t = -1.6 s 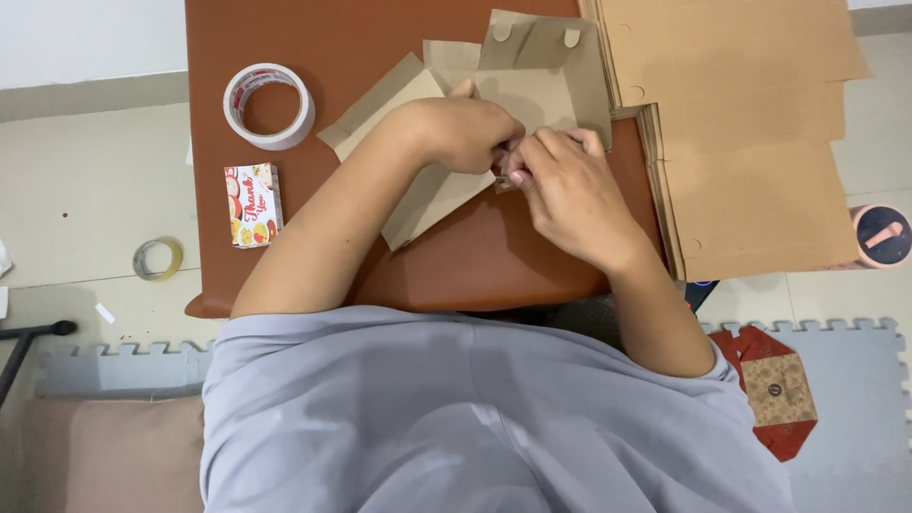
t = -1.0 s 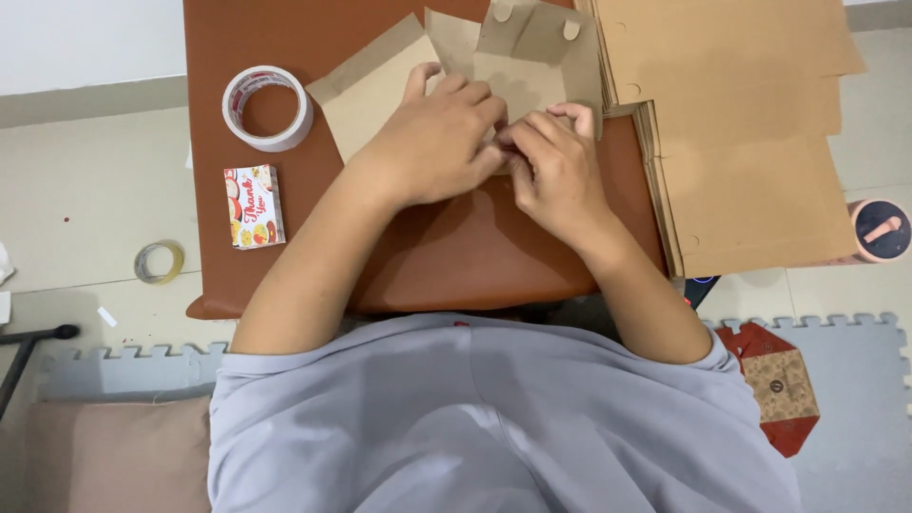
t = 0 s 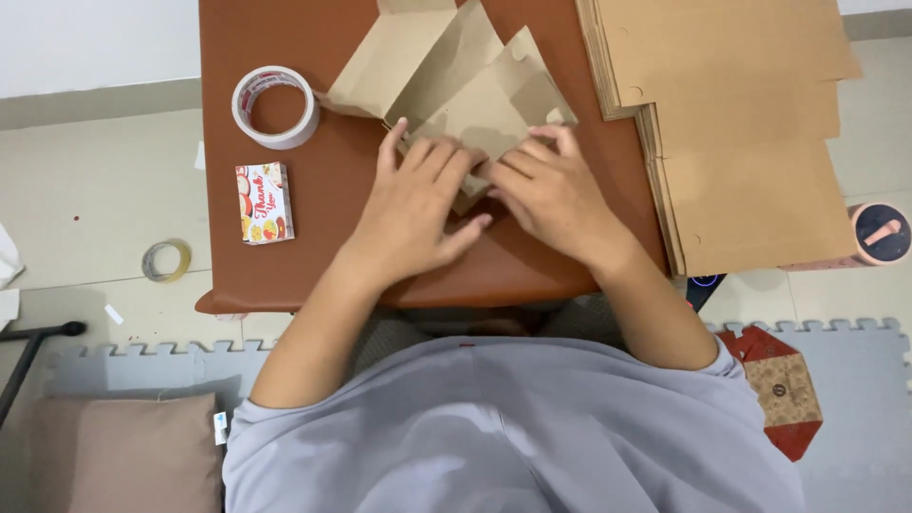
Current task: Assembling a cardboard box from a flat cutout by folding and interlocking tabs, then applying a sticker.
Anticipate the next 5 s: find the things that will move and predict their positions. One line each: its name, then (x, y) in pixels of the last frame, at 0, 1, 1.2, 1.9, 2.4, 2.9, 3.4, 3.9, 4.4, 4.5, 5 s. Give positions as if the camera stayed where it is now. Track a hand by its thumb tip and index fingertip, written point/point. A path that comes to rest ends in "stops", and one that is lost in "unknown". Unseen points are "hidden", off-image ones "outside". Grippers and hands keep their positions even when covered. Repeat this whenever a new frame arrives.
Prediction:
brown cardboard box with lid: (449, 88) (447, 115) (448, 117) (449, 100) (457, 92) (451, 78) (445, 60) (441, 69) (453, 67) (455, 67) (447, 71)
left hand: (477, 216)/(478, 160) (420, 209)/(416, 207) (392, 197)/(399, 209) (398, 182)/(394, 181) (448, 158)/(430, 170) (436, 141)/(426, 157) (447, 119)/(431, 151) (443, 120)/(436, 155) (443, 131)/(447, 149) (447, 131)/(448, 150) (445, 139)/(453, 131)
right hand: (494, 191)/(495, 180) (506, 182)/(481, 162) (517, 143)/(492, 156) (491, 141)/(491, 141) (477, 157)/(482, 155) (470, 130)/(473, 133) (459, 116)/(461, 118) (463, 119)/(467, 130) (468, 127)/(468, 134) (466, 132)/(469, 132) (470, 116)/(460, 118)

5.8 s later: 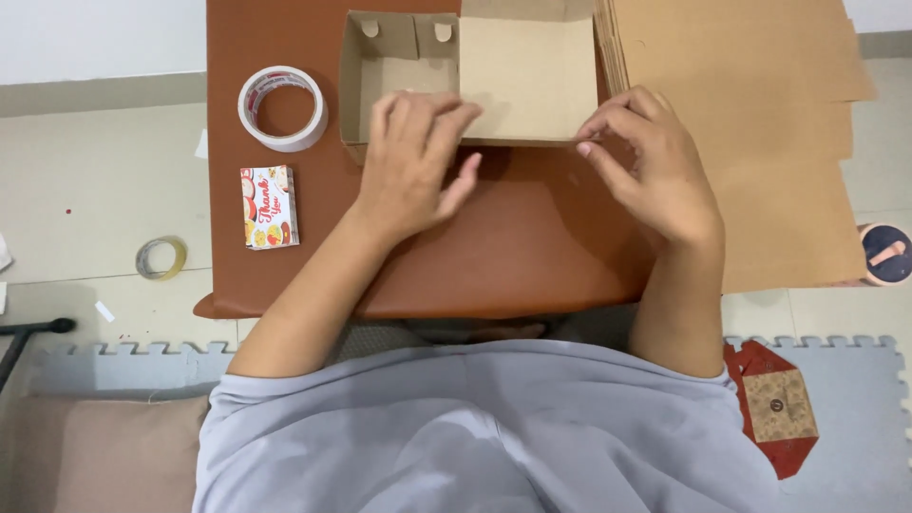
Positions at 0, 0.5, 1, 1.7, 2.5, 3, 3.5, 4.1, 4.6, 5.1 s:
brown cardboard box with lid: (467, 78) (443, 79) (440, 91) (437, 98) (468, 103) (462, 103) (484, 87) (471, 58) (474, 59) (480, 77)
left hand: (480, 154)/(476, 111) (517, 144)/(513, 142) (527, 176)/(528, 178) (528, 176)/(520, 187) (553, 197)/(558, 183) (550, 185)/(546, 181) (494, 157)/(504, 177) (503, 177)/(475, 137) (494, 168)/(481, 152) (476, 158)/(472, 156)
right hand: (584, 146)/(580, 145) (560, 142)/(567, 114) (547, 138)/(545, 136) (546, 152)/(547, 141) (564, 182)/(564, 182) (561, 165)/(555, 169) (631, 118)/(603, 106) (572, 137)/(531, 108) (523, 129)/(524, 128) (497, 157)/(504, 154)

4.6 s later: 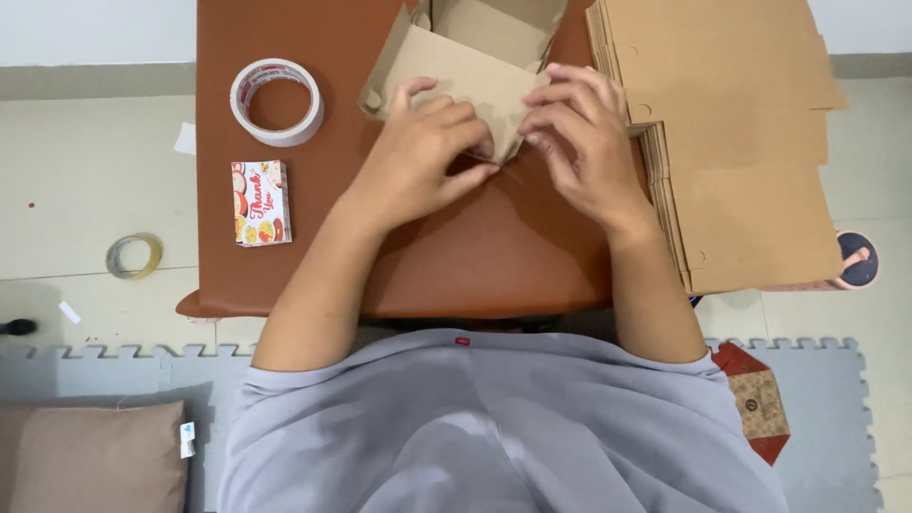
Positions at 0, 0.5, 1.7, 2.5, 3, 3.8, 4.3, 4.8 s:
brown cardboard box with lid: (477, 60) (487, 78) (491, 81) (491, 84) (469, 85) (495, 107) stops
left hand: (493, 168)/(481, 152) (481, 156)/(476, 154) (484, 155)/(485, 159) (484, 175)/(481, 164) (335, 72)/(352, 31) (425, 162)/(437, 165) (290, 236)/(238, 187) (265, 235)/(271, 214)
right hand: (523, 130)/(524, 130) (500, 157)/(506, 154) (506, 162)/(516, 182) (494, 171)/(497, 152) (533, 165)/(547, 160) (539, 188)/(535, 184) (523, 183)/(528, 166) (524, 172)/(532, 164)

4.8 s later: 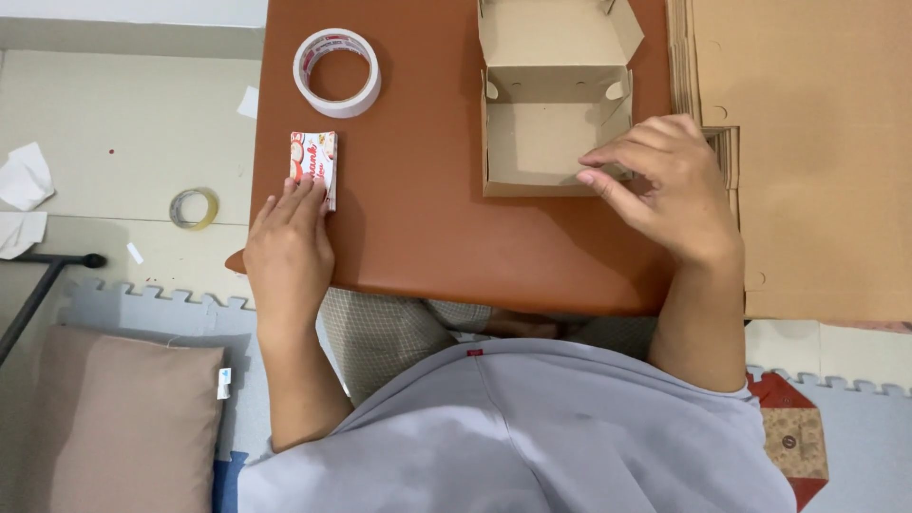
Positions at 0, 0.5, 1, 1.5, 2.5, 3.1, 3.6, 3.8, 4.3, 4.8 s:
brown cardboard box with lid: (557, 94) (555, 93) (559, 97) (559, 97) (559, 97) (559, 93) (560, 84) (566, 110) (560, 109) (556, 112)
white Thank You sticker card: (312, 170) (310, 169) (326, 181) (545, 157) (556, 125) (556, 125) (556, 125) (556, 125) hidden hidden
left hand: (312, 208)/(320, 187) (312, 201)/(307, 204) (330, 202)/(310, 219) (490, 154)/(491, 155) (522, 59)/(512, 60) (489, 39)/(479, 25) (470, 64)/(496, 33) (480, 74)/(509, 46) (487, 163)/(489, 104) (494, 169)/(499, 129)
right hand: (578, 172)/(587, 164) (578, 169)/(585, 165) (575, 169)/(584, 161) (579, 160)/(574, 155) (638, 71)/(614, 71) (650, 41)/(656, 33) (663, 73)/(651, 36) (652, 99)/(625, 57) (619, 174)/(636, 113) (623, 167)/(632, 133)

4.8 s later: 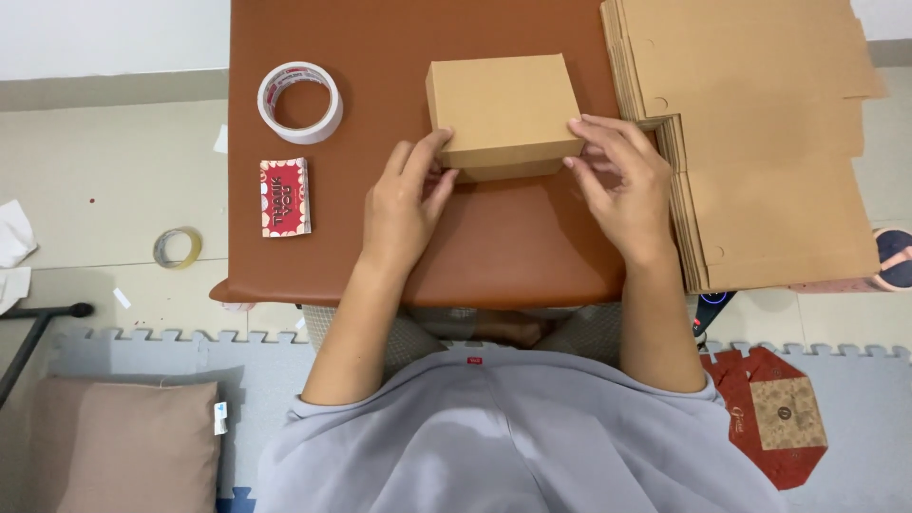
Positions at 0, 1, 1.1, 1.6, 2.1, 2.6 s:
brown cardboard box with lid: (503, 114) (499, 115) (499, 115) (499, 116) (500, 117) (469, 89)
left hand: (451, 173)/(449, 135) (440, 170)/(448, 140) (440, 171)/(447, 140) (460, 183)/(446, 144) (452, 179)/(444, 149) (411, 133)/(413, 119)
right hand: (570, 158)/(572, 125) (562, 165)/(559, 142) (561, 167)/(558, 144) (562, 168)/(560, 144) (556, 173)/(559, 148) (532, 128)/(525, 112)

